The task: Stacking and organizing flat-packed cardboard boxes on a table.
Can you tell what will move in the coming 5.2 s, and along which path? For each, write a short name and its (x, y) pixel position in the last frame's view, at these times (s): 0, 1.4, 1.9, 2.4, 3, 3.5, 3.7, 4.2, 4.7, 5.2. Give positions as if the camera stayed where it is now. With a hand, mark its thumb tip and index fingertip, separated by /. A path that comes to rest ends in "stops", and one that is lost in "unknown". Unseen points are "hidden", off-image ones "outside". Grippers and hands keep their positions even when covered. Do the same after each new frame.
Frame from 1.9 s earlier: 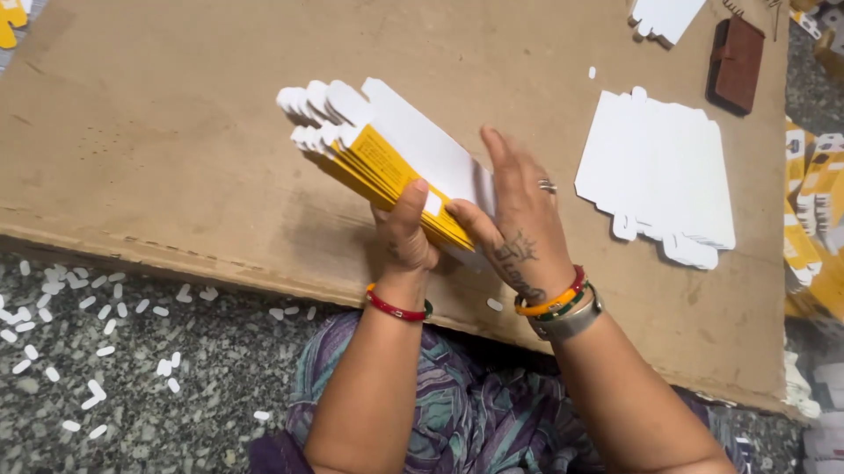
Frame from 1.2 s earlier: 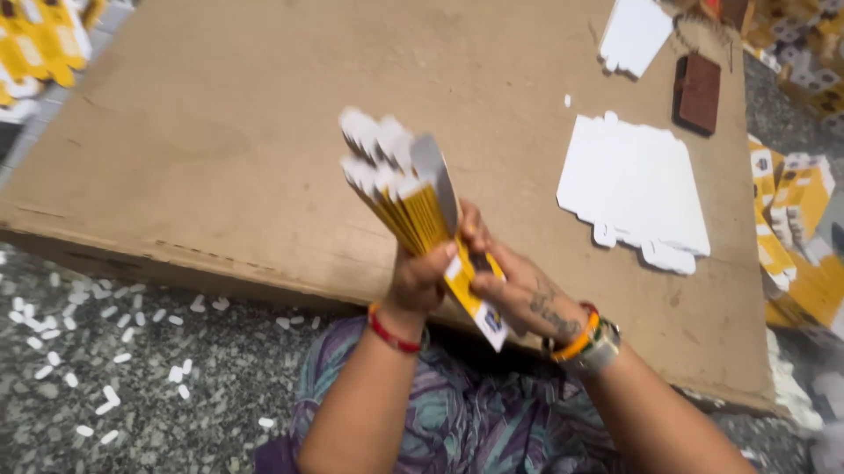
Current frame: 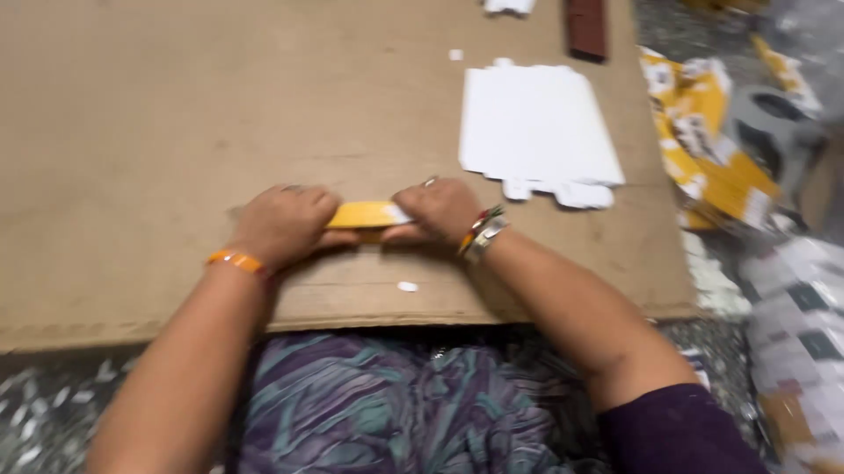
bundle of folded yellow cartons: hidden hidden hidden (485, 106) (442, 143) (347, 176) (344, 177) (349, 186) (361, 199) (349, 209)
white and yellow carton blank: hidden hidden hidden hidden hidden hidden hidden (462, 114) (439, 134) (361, 173)

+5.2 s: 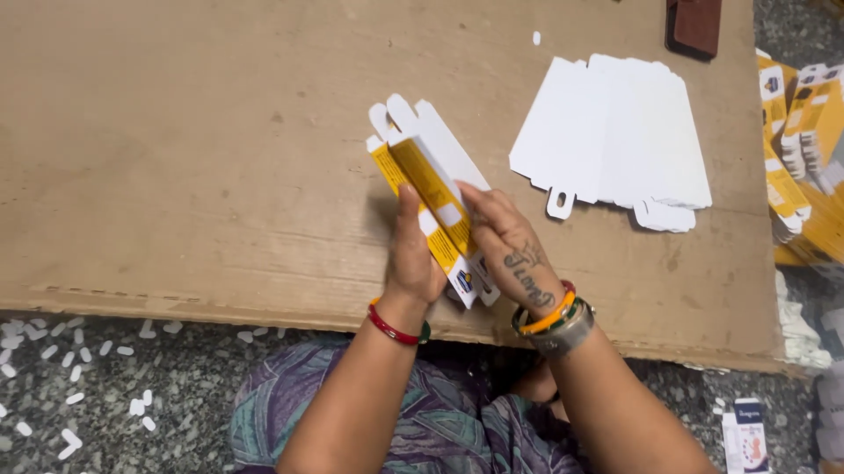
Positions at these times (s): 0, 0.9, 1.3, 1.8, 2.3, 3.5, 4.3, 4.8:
bundle of folded yellow cartons: (422, 224) (407, 221) (426, 230) (432, 229) (419, 223) (438, 231) (428, 233) (423, 234)
white and yellow carton blank: (554, 132) (568, 133) (522, 165) (512, 202) (462, 191) hidden hidden hidden
white and yellow carton blank: hidden hidden hidden hidden hidden (591, 148) (456, 207) (444, 204)
left hand: (418, 192)/(451, 175) (391, 186)/(407, 203) (410, 193)/(419, 211) (419, 192)/(431, 208) (416, 188)/(434, 195) (406, 179)/(425, 191) (420, 185)/(430, 208) (437, 193)/(446, 173)
right hand: (483, 231)/(456, 185) (525, 136)/(572, 101) (488, 219)/(510, 169) (507, 253)/(517, 179) (537, 207)/(518, 163) (543, 173)/(585, 147) (493, 223)/(471, 190) (469, 229)/(469, 196)

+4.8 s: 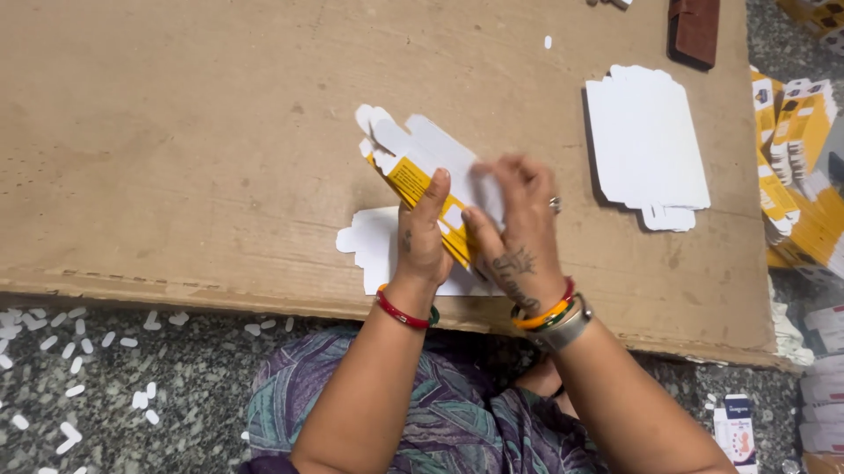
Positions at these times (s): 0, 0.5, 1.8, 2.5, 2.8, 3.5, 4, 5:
bundle of folded yellow cartons: (425, 217) (364, 187) (473, 227) (426, 191) (415, 209) (434, 234) (438, 223) (440, 212)
white and yellow carton blank: (402, 253) (402, 253) (493, 190) (436, 175) hidden hidden hidden hidden
white and yellow carton blank: hidden hidden (511, 163) (511, 163) (511, 163) (511, 163) (526, 175) (464, 195)
left hand: (439, 175)/(447, 158) (377, 155)/(379, 153) (471, 171)/(476, 184) (431, 176)/(453, 150) (409, 170)/(417, 179) (415, 186)/(442, 192) (422, 176)/(440, 172) (457, 190)/(464, 166)
right hand: (470, 212)/(470, 178) (478, 249)/(451, 220) (539, 216)/(522, 167) (452, 228)/(472, 181) (477, 231)/(480, 200) (467, 264)/(461, 275) (495, 216)/(504, 185) (473, 233)/(470, 200)

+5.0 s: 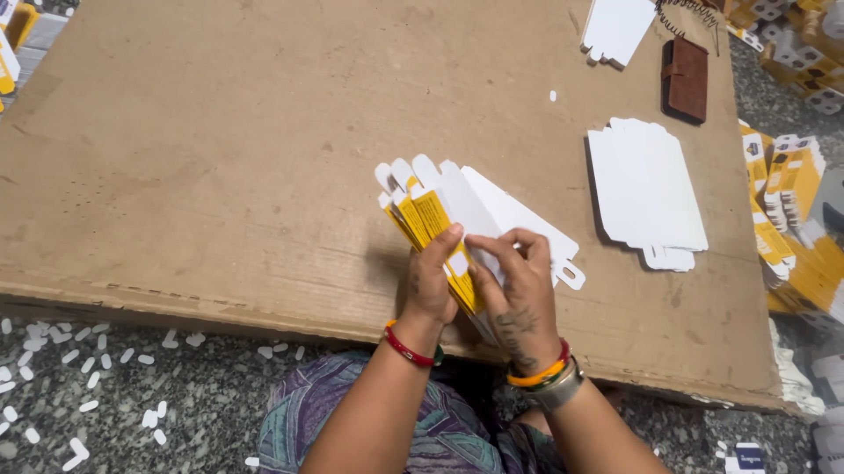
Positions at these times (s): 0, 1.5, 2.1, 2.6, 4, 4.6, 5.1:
bundle of folded yellow cartons: (442, 248) (408, 234) (416, 249) (429, 237) (448, 263) (448, 268) (418, 257)
white and yellow carton blank: (521, 226) (426, 212) hidden hidden hidden hidden hidden
left hand: (458, 227)/(465, 205) (426, 214)/(425, 193) (416, 217)/(418, 224) (449, 221)/(451, 202) (461, 245)/(473, 234) (428, 240)/(455, 273) (415, 222)/(416, 219)
right hand: (473, 268)/(470, 236) (449, 255)/(449, 220) (487, 264)/(492, 245) (481, 286)/(482, 247) (488, 312)/(499, 295) (498, 323)/(476, 300) (487, 246)/(462, 248)

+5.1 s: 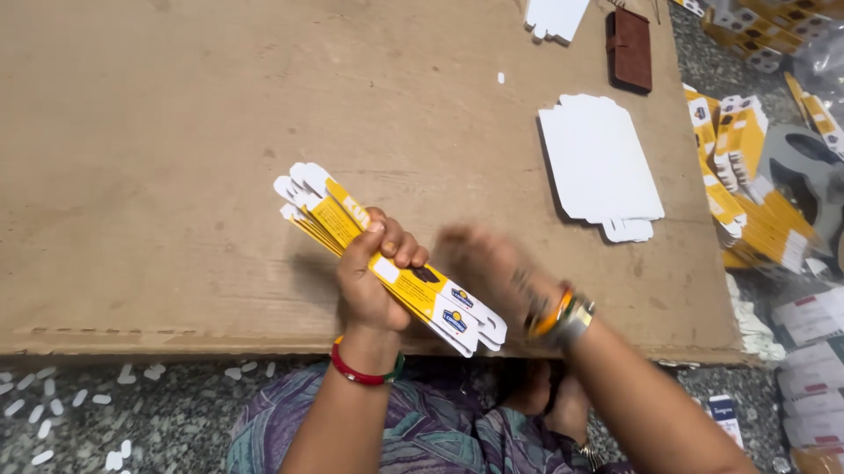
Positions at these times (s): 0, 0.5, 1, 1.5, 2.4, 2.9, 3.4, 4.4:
bundle of folded yellow cartons: (389, 261) (427, 263) (435, 261) (437, 263) (409, 242) (419, 261) (408, 260) (447, 256)
white and yellow carton blank: (596, 161) (525, 196) (552, 170) (471, 189) (418, 231) hidden hidden hidden
white and yellow carton blank: hidden hidden (472, 247) (472, 247) (472, 247) (472, 247) (477, 245) (453, 240)
left hand: (382, 226)/(384, 223) (418, 220)/(429, 210) (430, 219)/(430, 221) (425, 215)/(422, 210) (416, 216)/(434, 191) (409, 224)/(424, 226) (371, 207)/(386, 213) (457, 228)/(458, 206)
right hand: (460, 244)/(437, 248) (504, 227)/(518, 196) (581, 182)/(574, 170) (526, 198)/(496, 169) (454, 259)/(475, 216) (473, 275)/(468, 287) (476, 269)/(468, 234) (482, 251)/(478, 222)

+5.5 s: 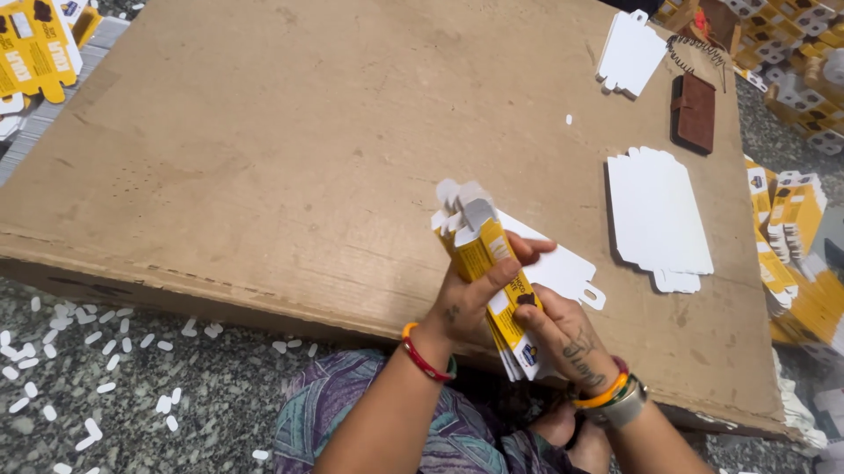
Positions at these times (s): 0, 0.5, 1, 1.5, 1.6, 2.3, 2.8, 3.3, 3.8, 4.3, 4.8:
bundle of folded yellow cartons: (493, 279) (472, 285) (487, 285) (454, 283) (445, 278) (466, 268) (446, 260) (457, 274) (439, 258) (473, 268) (474, 265)
white and yellow carton blank: (551, 263) (551, 263) (551, 263) (534, 272) (529, 273) (505, 235) (473, 244) hidden hidden hidden hidden
left hand: (509, 264)/(520, 253) (463, 245)/(482, 252) (498, 298)/(527, 256) (457, 247)/(456, 227) (445, 242)/(443, 227) (479, 248)/(481, 232) (464, 257)/(473, 221) (468, 261)/(480, 247) (408, 244)/(421, 238) (485, 296)/(461, 249) (477, 278)/(474, 255)
right hand: (517, 312)/(505, 308) (505, 334)/(500, 326) (514, 338)/(491, 331) (510, 324)/(520, 272) (511, 320)/(517, 276) (511, 278)/(501, 251) (487, 286)/(503, 253) (494, 308)/(486, 297) (461, 315)/(485, 305) (487, 296)/(514, 288) (499, 300)/(514, 269)

